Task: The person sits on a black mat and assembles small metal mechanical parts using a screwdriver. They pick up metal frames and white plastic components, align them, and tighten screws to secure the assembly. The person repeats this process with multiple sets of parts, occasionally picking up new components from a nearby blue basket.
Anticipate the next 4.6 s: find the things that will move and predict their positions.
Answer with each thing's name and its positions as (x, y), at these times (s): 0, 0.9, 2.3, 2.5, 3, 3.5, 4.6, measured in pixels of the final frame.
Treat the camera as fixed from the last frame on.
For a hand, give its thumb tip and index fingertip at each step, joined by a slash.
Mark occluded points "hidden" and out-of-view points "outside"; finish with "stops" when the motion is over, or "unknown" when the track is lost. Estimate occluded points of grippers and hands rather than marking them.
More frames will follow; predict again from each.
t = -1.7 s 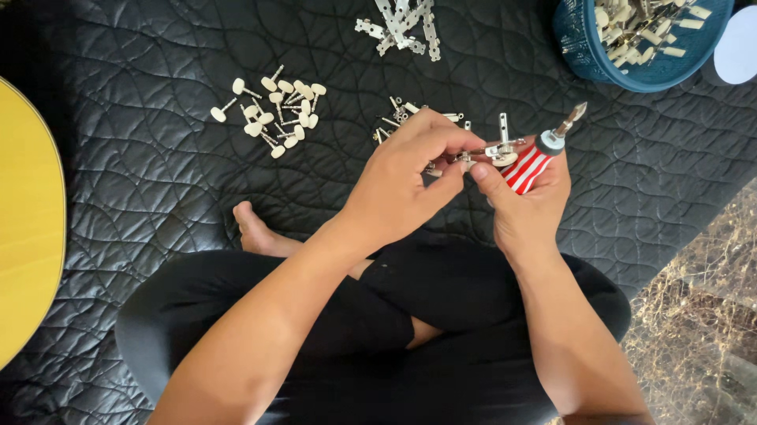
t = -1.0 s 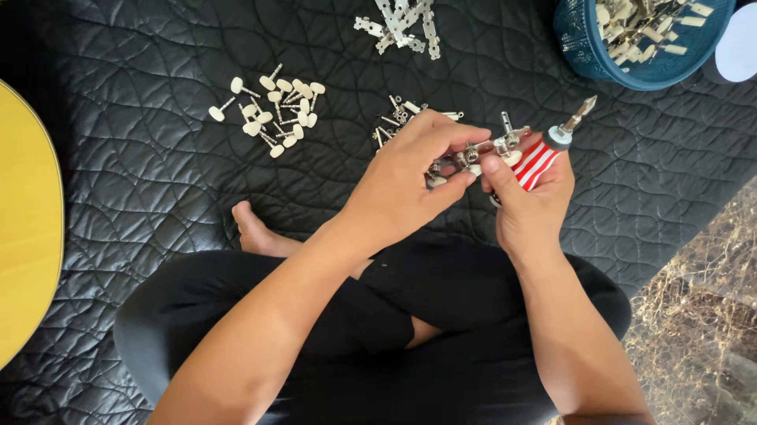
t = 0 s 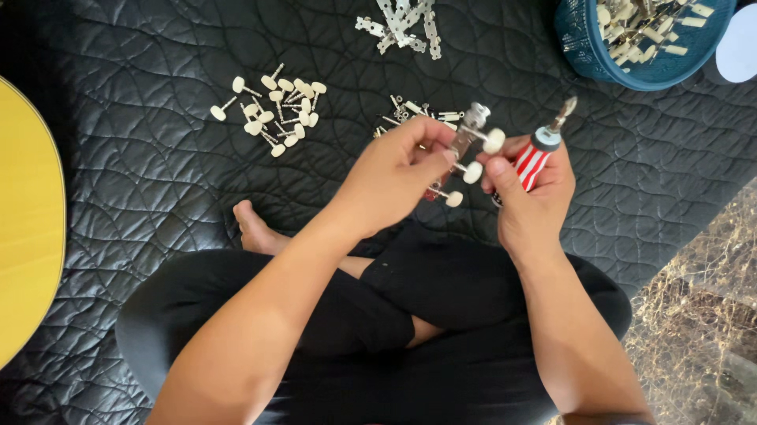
American-flag handled screwdriver: (535, 156) (499, 167) (469, 160) (468, 159) (466, 160) (457, 172) (461, 142)
metal guitar tuner assembly with three white knobs: (459, 151) (436, 131) (414, 111) (414, 113) (414, 113) (416, 117) (392, 129)
left hand: (451, 158)/(459, 145) (431, 135)/(433, 126) (414, 121)/(430, 83) (415, 120)/(432, 85) (414, 121)/(432, 87) (406, 130)/(435, 92) (387, 136)/(401, 104)
right hand: (491, 153)/(511, 151) (455, 170)/(483, 160) (462, 177)/(480, 152) (462, 177)/(477, 151) (461, 177)/(476, 150) (467, 174)/(460, 152) (465, 158)/(507, 133)

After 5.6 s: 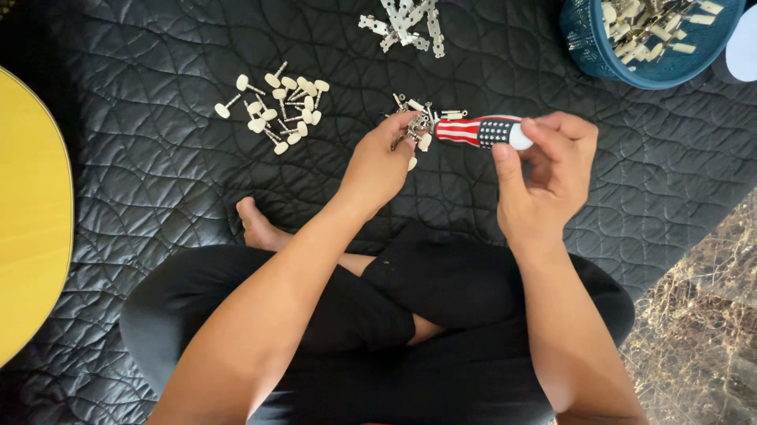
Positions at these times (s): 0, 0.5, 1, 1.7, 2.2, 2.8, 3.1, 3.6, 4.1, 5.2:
American-flag handled screwdriver: (471, 131) (468, 127) (472, 126) (463, 129) (460, 125) (471, 119) (475, 117) (472, 122) (463, 117) (472, 124)
left hand: (406, 140)/(418, 116) (405, 138)/(414, 114) (408, 141)/(415, 116) (406, 139)/(410, 112) (399, 138)/(402, 115) (403, 136)/(410, 112) (401, 137)/(412, 114) (398, 130)/(409, 110) (398, 132)/(407, 113) (405, 133)/(411, 120)
right hand: (502, 142)/(528, 121) (510, 140)/(526, 123) (512, 136)/(537, 114) (494, 137)/(520, 119) (493, 140)/(513, 114) (504, 130)/(527, 104) (511, 128)/(540, 104) (502, 130)/(554, 111) (488, 132)/(515, 110) (492, 144)/(503, 131)

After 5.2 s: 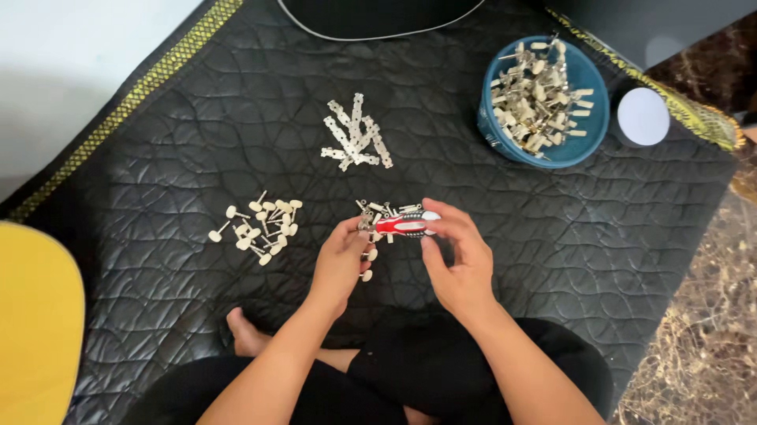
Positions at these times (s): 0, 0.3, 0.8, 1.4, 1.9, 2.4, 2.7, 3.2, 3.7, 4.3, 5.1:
American-flag handled screwdriver: (400, 224) (404, 223) (406, 230) (413, 212) (410, 212) (409, 217) (389, 229) (390, 226) (390, 221) (402, 217) (399, 218)
right hand: (420, 237)/(424, 226) (414, 240)/(439, 217) (407, 247)/(428, 211) (437, 225)/(452, 193) (443, 221)/(457, 193) (434, 225)/(462, 207) (408, 247)/(422, 229) (414, 241)/(422, 227) (424, 233)/(426, 211) (432, 223)/(442, 205) (422, 229)/(439, 203)

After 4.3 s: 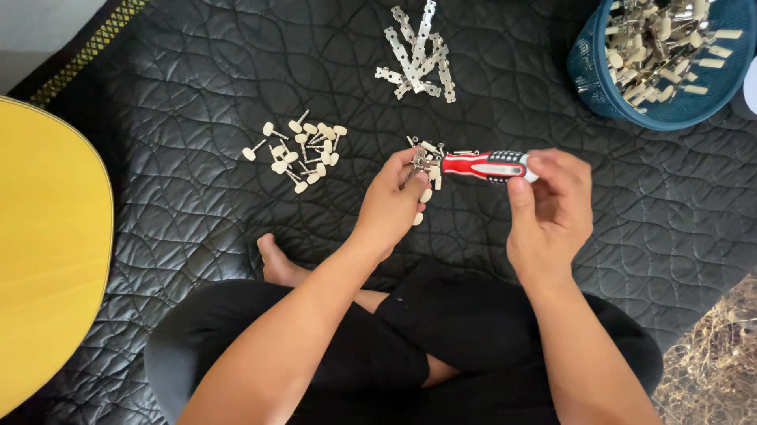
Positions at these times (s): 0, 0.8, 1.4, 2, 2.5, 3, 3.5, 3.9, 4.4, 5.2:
American-flag handled screwdriver: (479, 165) (473, 165) (476, 172) (475, 162) (474, 174) (497, 178) (484, 183) (479, 171) (473, 174) (472, 176)
left hand: (421, 175)/(422, 152) (418, 181)/(419, 161) (421, 182)/(422, 161) (418, 176)/(413, 151) (421, 173)/(421, 144) (433, 180)/(435, 146) (431, 186)/(431, 155) (430, 186)/(424, 155) (426, 185)/(423, 159) (417, 181)/(418, 159)
right hand: (516, 177)/(536, 158) (500, 182)/(529, 155) (510, 185)/(529, 172) (524, 175)/(537, 156) (517, 175)/(531, 174) (527, 178)/(570, 158) (495, 193)/(539, 154) (501, 189)/(521, 162) (491, 190)/(525, 148) (490, 191)/(508, 159)

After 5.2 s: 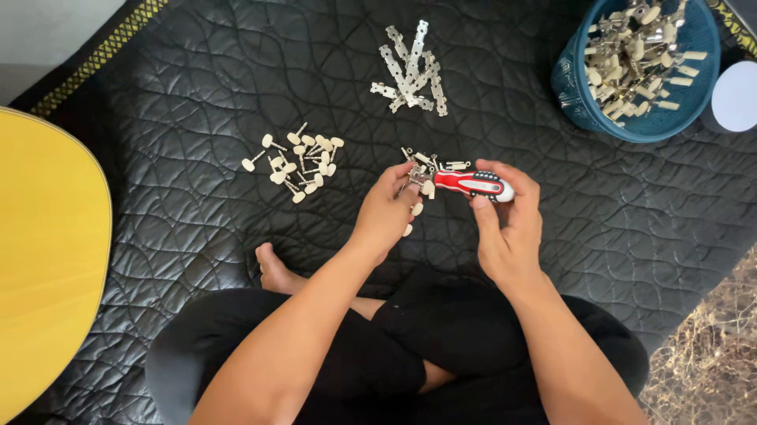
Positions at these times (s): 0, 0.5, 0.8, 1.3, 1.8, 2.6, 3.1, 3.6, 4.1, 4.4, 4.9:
American-flag handled screwdriver: (465, 183) (474, 176) (482, 184) (498, 184) (490, 199) (522, 185) (494, 181) (489, 183) (461, 196) (462, 197) (444, 204)
metal guitar tuner assembly with three white knobs: (414, 188) (407, 187) (416, 187) (402, 179) (401, 179) (415, 177) (420, 177) (421, 176) (415, 173) (412, 173) (401, 169)
left hand: (411, 188)/(412, 167) (406, 191)/(401, 170) (415, 188)/(411, 171) (399, 166)/(406, 163) (389, 157)/(406, 167) (412, 178)/(422, 167) (420, 187)/(426, 166) (421, 186)/(429, 166) (415, 183)/(420, 163) (413, 183)/(418, 162) (401, 180)/(406, 163)
right hand: (482, 197)/(498, 167) (487, 191)/(501, 162) (496, 199)/(514, 170) (526, 173)/(543, 151) (514, 200)/(535, 175) (564, 178)/(581, 156) (518, 185)/(542, 164) (508, 189)/(535, 165) (460, 216)/(485, 191) (464, 205)/(482, 193) (444, 224)/(451, 216)

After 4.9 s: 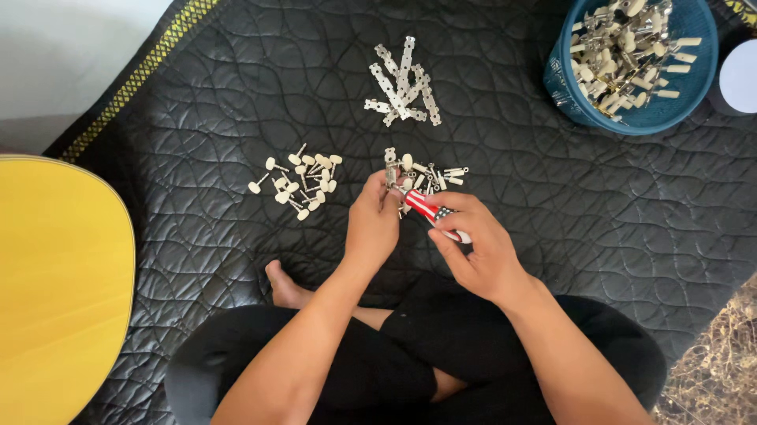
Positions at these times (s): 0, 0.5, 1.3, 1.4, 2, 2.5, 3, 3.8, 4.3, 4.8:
American-flag handled screwdriver: (429, 213) (429, 204) (440, 206) (448, 198) (459, 201) (447, 200) (442, 203) (443, 204) (451, 203) (443, 195)
left hand: (394, 192)/(398, 174) (395, 190)/(396, 168) (401, 193)/(400, 172) (404, 192)/(402, 170) (411, 195)/(412, 173) (406, 190)/(401, 170) (403, 195)/(400, 174) stops
right hand: (431, 232)/(437, 223) (443, 229)/(437, 215) (442, 224)/(447, 204) (466, 200)/(472, 174) (464, 203)/(469, 186) (463, 203)/(471, 175) (457, 206)/(468, 182) (449, 217)/(462, 197) (457, 209)/(483, 186) (464, 208)/(484, 165)

